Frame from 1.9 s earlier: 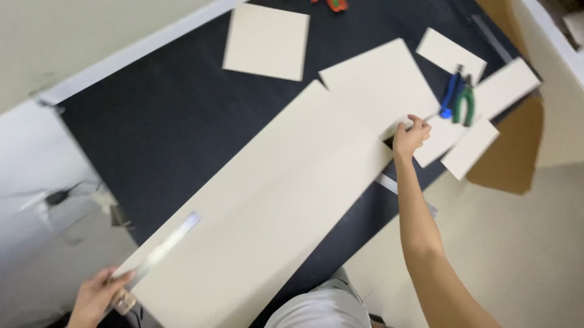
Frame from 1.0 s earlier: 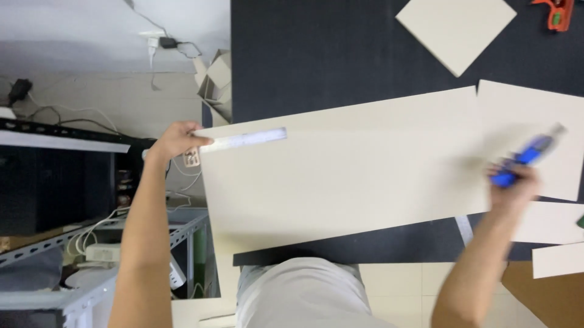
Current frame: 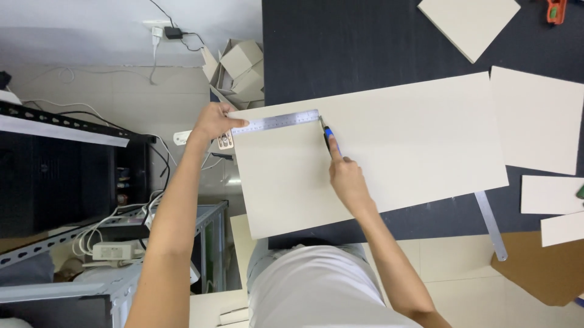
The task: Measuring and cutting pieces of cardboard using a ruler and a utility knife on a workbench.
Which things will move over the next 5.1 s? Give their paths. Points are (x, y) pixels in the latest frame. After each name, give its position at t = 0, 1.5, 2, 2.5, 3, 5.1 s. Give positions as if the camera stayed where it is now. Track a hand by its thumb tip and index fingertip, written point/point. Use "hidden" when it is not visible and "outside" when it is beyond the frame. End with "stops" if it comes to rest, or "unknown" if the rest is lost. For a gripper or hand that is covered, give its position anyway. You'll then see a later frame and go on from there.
long cardboard sheet: (372, 153) (378, 148) (378, 150) (356, 113) (296, 146) hidden
steel ruler with brass stop: (257, 125) (274, 216) (279, 213) (266, 183) (252, 225) hidden
blue utility knife: (328, 138) (350, 231) (437, 202) (485, 167) (519, 161) (574, 78)
large square cardboard piece: (538, 118) (538, 118) (538, 118) (538, 118) (538, 118) (583, 16)
small square cardboard piece: (469, 15) hidden hidden (510, 16) outside outside
small square cardboard piece: hidden hidden hidden (504, 40) (496, 9) hidden
left hand: (246, 126)/(238, 121) (266, 216)/(247, 196) (268, 214)/(257, 199) (260, 184)/(243, 180) (236, 192)/(220, 183) unknown
right hand: (335, 166)/(332, 140) (359, 267)/(353, 235) (417, 201)/(422, 199) (459, 167)/(466, 167) (505, 140)/(508, 158) (513, 77)/(548, 80)

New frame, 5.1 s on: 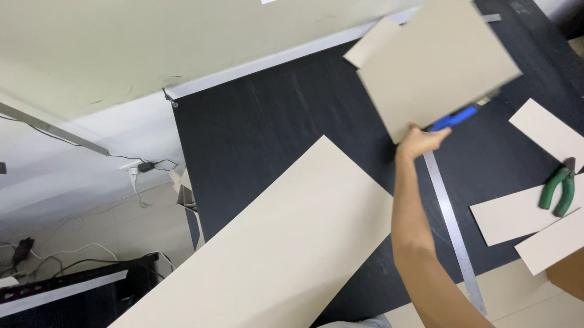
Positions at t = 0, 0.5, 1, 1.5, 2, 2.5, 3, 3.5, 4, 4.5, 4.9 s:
long cardboard sheet: hidden (271, 185) (290, 141) stops
steel ruler with brass stop: hidden (201, 278) (194, 226) (226, 305) (210, 283) (205, 273) (202, 275) (201, 285) outside outside outside
blue utility knife: (458, 116) (502, 173) (374, 279) (387, 184) (309, 202) (294, 215) (275, 257) (314, 255) (322, 258) outside outside
large square cardboard piece: (438, 66) (482, 113) (344, 220) (324, 230) (279, 268) (263, 277) (258, 281) (258, 281) (246, 285) stops
right hand: (412, 126)/(440, 122) (462, 159)/(482, 164) (350, 277)/(364, 273) (368, 209)/(373, 202) (300, 232)/(311, 224) (283, 244)/(294, 237) (286, 279)/(277, 255) (309, 282)/(320, 258) (318, 290)/(332, 281) outside/(320, 323) outside

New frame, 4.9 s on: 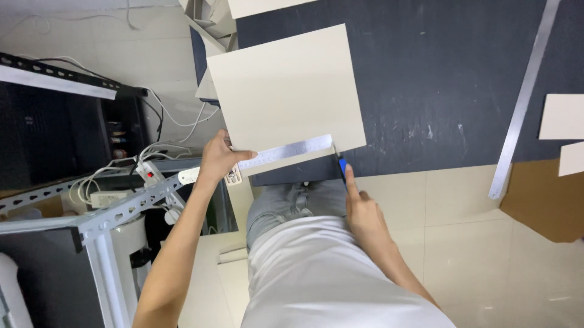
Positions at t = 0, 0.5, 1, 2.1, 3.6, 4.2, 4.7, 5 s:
steel ruler with brass stop: (258, 159) (247, 168) (449, 108) (511, 96) stops
blue utility knife: (343, 169) (538, 160) (514, 182) (398, 170) (378, 158) stops
long steel ruler: (526, 94) (527, 90) (553, 75) (353, 116) (349, 110) stops
left hand: (257, 157)/(238, 142) (248, 162)/(225, 145) (437, 120)/(443, 106) (322, 130)/(314, 83) (355, 133)/(337, 73) stops
right hand: (350, 198)/(348, 170) (499, 160)/(515, 174) (477, 171)/(490, 182) (391, 187)/(396, 178) (385, 187)/(378, 157) (385, 188)/(381, 158) (384, 189)/(381, 160) (387, 185)/(384, 156)

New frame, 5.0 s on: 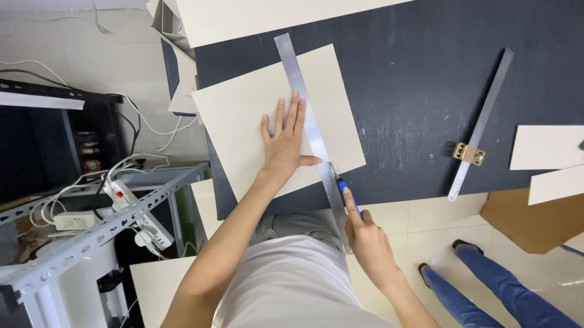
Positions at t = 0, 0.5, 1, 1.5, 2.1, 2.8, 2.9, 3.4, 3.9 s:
blue utility knife: (344, 190) (306, 81) (338, 187) (304, 79) (344, 208) (308, 103) (321, 140) (332, 110) (304, 81)
right hand: (352, 221)/(348, 191) (315, 110)/(311, 78) (346, 214)/(337, 181) (312, 107)/(307, 74) (358, 239)/(345, 207) (316, 130)/(309, 99) (327, 166)/(320, 136) (339, 139)/(332, 108) (314, 104)/(310, 71)

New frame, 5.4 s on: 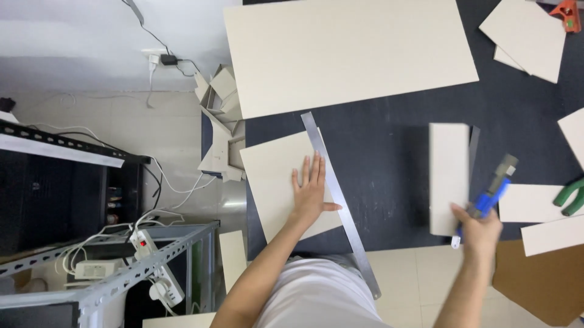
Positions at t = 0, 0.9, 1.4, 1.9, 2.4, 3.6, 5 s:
long cardboard sheet: (351, 47) (351, 47) (351, 47) (352, 49) (336, 112) (341, 125) (341, 125)
blue utility knife: (490, 193) (426, 243) (463, 244) (446, 232) (348, 177) (328, 191) (327, 190)
large square cardboard piece: (292, 184) (300, 188) (349, 169) (410, 172) stops
long steel ruler: (340, 205) (361, 185) (441, 139) (394, 152) (294, 120) (285, 136) (296, 132)
narrow cardboard strip: (449, 179) (467, 177) stops
left hand: (339, 210)/(321, 157) (275, 172)/(260, 148) (312, 134)/(315, 129) (265, 89)/(231, 78) (241, 182)/(225, 169) (296, 168)/(277, 122) (308, 174)/(294, 124)
right hand: (451, 204)/(465, 206) (395, 248)/(404, 248) (425, 236)/(438, 240) (408, 228)/(420, 229) (323, 195)/(334, 188) (335, 216)/(333, 194) (336, 219)/(329, 192)

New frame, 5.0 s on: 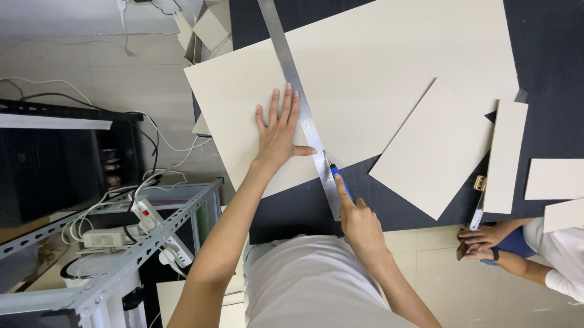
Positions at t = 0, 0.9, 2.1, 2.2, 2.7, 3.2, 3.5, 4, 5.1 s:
blue utility knife: (337, 176) (337, 175) (336, 177) (335, 176) (299, 56) (314, 119) (349, 198) (290, 52) (290, 57)
left hand: (315, 156)/(298, 95) (315, 157)/(311, 100) (314, 157)/(309, 100) (314, 157)/(304, 98) (312, 155)/(294, 94) stops
right hand: (346, 209)/(339, 178) (346, 209)/(339, 178) (344, 208)/(338, 178) (344, 208)/(337, 177) (309, 83)/(303, 51) (325, 144)/(313, 114) (359, 218)/(348, 189) (298, 78)/(292, 47) (298, 83)/(293, 50)

